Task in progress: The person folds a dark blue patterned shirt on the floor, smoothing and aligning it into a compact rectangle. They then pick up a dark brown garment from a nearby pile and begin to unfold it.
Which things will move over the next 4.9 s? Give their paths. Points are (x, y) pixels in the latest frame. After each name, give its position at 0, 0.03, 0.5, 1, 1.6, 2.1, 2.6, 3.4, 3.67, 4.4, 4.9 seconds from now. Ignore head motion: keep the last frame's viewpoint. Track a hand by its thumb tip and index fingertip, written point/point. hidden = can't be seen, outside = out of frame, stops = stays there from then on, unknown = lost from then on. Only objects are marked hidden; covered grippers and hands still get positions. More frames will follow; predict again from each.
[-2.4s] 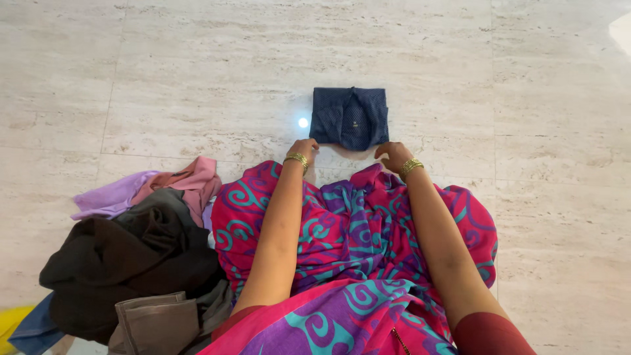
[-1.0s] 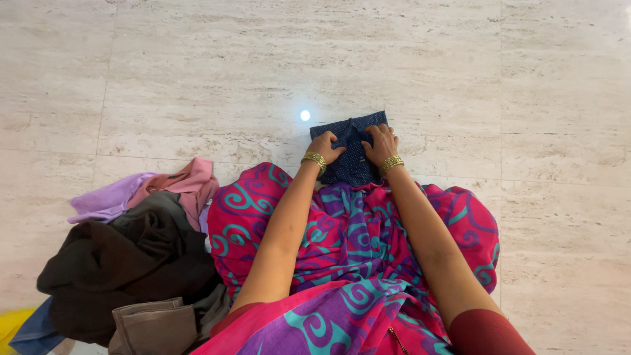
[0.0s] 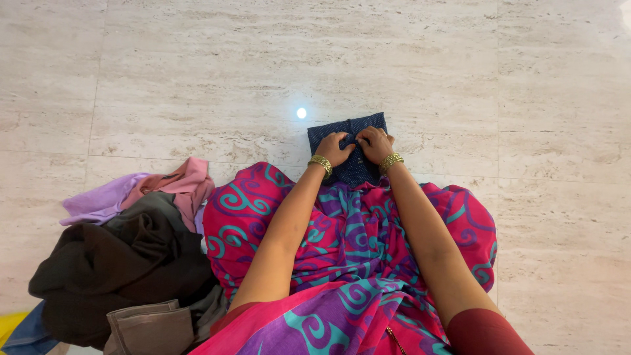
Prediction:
dark blue patterned shirt: (349, 149) (349, 149) (351, 148) (351, 149) (351, 147) (350, 147) (348, 126) (347, 124) (346, 126) (347, 129) (347, 135)
left hand: (353, 147)/(347, 134) (353, 148)/(347, 134) (353, 151)/(355, 139) (353, 140)/(353, 138) (348, 167)/(349, 135) (348, 188)/(345, 140) (340, 164)/(338, 123) (340, 146)/(335, 143) (339, 149)/(333, 130) (338, 148)/(341, 124) (335, 143)/(347, 124)
right hand: (358, 141)/(358, 138) (358, 143)/(358, 139) (360, 155)/(359, 146) (367, 145)/(365, 134) (375, 162)/(363, 140) (371, 170)/(363, 137) (381, 143)/(375, 124) (386, 139)/(377, 136) (373, 146)/(377, 131) (376, 149)/(366, 130) (372, 147)/(356, 130)

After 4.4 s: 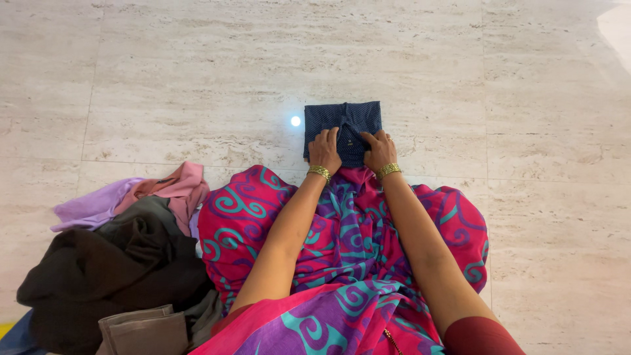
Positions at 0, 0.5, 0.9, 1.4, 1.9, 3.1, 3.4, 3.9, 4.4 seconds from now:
dark blue patterned shirt: (343, 132) (344, 138) (344, 138) (344, 139) (346, 142) (346, 145) (347, 142) (359, 123) (375, 129)
left hand: (334, 151)/(337, 127) (331, 146)/(343, 127) (329, 148)/(342, 124) (336, 147)/(348, 128) (357, 166)/(352, 131) (343, 135)/(336, 117) (323, 130)/(319, 109) (354, 160)/(338, 161) (333, 132)/(332, 136)
right hand: (372, 152)/(362, 133) (368, 149)/(352, 133) (368, 153)/(349, 132) (366, 154)/(351, 137) (346, 139)/(349, 118) (340, 140)/(342, 119) (338, 142)/(338, 120) (381, 116)/(402, 101) (354, 132)/(361, 112)

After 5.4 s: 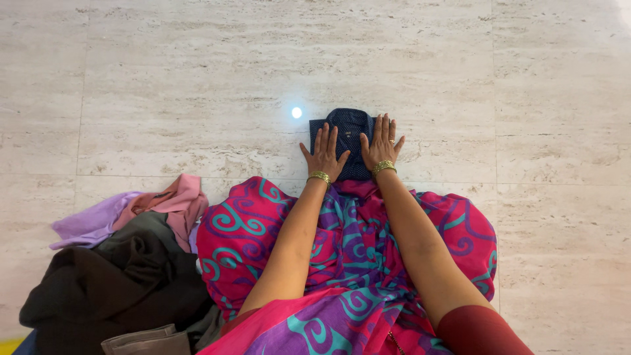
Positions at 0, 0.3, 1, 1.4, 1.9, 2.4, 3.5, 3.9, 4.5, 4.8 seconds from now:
left hand: (350, 152)/(334, 127) (348, 159)/(321, 131) (365, 178)/(347, 139) (362, 177)/(347, 144) stops
right hand: (362, 135)/(381, 117) (380, 138)/(387, 120) (350, 139)/(360, 117) (355, 129)/(360, 110) (330, 144)/(333, 126) stops

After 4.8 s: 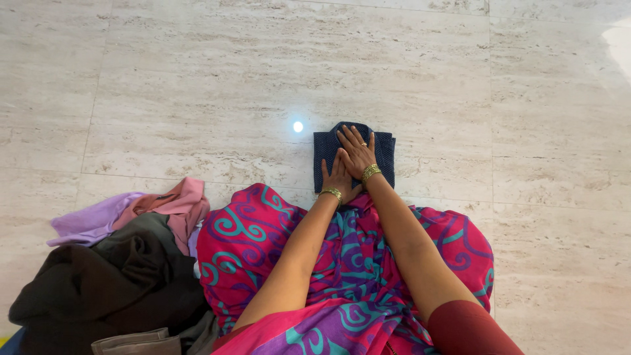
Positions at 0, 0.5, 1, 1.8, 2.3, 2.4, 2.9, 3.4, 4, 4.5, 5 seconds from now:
dark blue patterned shirt: (354, 160) (355, 158) (352, 148) (351, 146) stops
left hand: (366, 186)/(349, 156) (358, 196)/(353, 151) (356, 166)/(355, 146) (354, 168)/(346, 175) (358, 181)/(348, 149) (362, 182)/(351, 148) (363, 188)/(350, 152) (367, 190)/(355, 159) (365, 195)/(353, 157) (366, 186)/(352, 157) (360, 186)/(353, 154)
right hand: (340, 150)/(339, 131) (370, 153)/(376, 134) (405, 131)/(403, 123) (401, 135)/(404, 127) (344, 150)/(352, 130) (342, 148)/(348, 128) (341, 128)/(352, 110) (325, 158)/(317, 141) (324, 140)/(315, 123) (337, 155)/(331, 138) (363, 126)/(363, 109)

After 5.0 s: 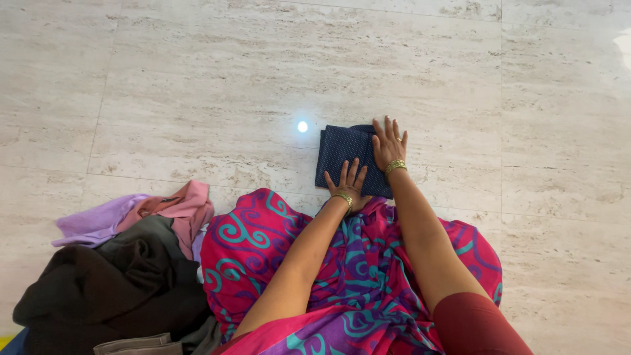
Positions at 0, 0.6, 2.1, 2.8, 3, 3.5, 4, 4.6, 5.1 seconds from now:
dark blue patterned shirt: (359, 160) (362, 164) (488, 118) (479, 139) (481, 137) (482, 127) (484, 114) (494, 112) (494, 112)
left hand: (372, 198)/(365, 166) (369, 214)/(366, 167) (342, 213)/(334, 170) (342, 211)/(335, 170) (345, 212)/(335, 172) (350, 208)/(339, 166) (342, 207)/(338, 172) (342, 209)/(336, 171) (359, 199)/(343, 167)
right hand: (375, 137)/(376, 120) (408, 147)/(411, 130) (486, 135)/(496, 122) (433, 151)/(451, 146) (434, 148)/(455, 143) (434, 147)/(468, 136) (434, 141)/(470, 132) (416, 149)/(444, 132) (377, 181)/(401, 143)

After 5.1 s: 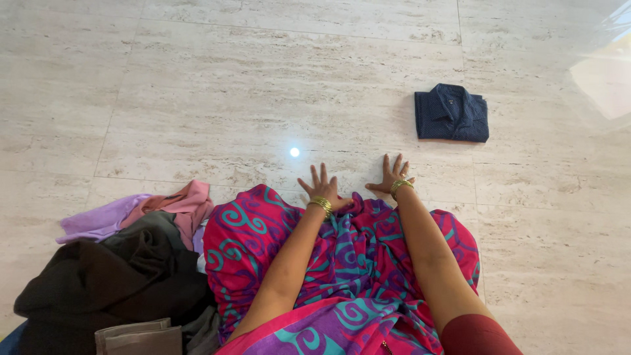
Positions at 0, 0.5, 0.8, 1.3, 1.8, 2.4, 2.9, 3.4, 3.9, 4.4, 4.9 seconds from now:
dark brown garment: (103, 289) (103, 289) (110, 286) (122, 236) (249, 180) (281, 183) (120, 120) (282, 92) (314, 165) (313, 166) (364, 144)
blue denim jeans: (13, 342) (13, 342) (13, 342) (41, 283) (180, 238) stops
left hand: (349, 203)/(334, 176) (166, 248)/(109, 259) (103, 262)/(104, 266) (88, 205)/(85, 186) (358, 117)/(356, 113) (289, 190)/(271, 163) (16, 135)/outside (267, 6)/outside (306, 188)/(287, 156) (277, 202)/(282, 205) (243, 125)/(239, 121)
right hand: (365, 189)/(386, 155) (368, 185)/(381, 156) (368, 184)/(380, 157) (367, 186)/(374, 164) (365, 178)/(370, 159) (367, 159)/(371, 143) (359, 168)/(376, 146) (363, 170)/(373, 147) (396, 149)/(378, 148) (347, 194)/(352, 178) (477, 157)/(460, 144)

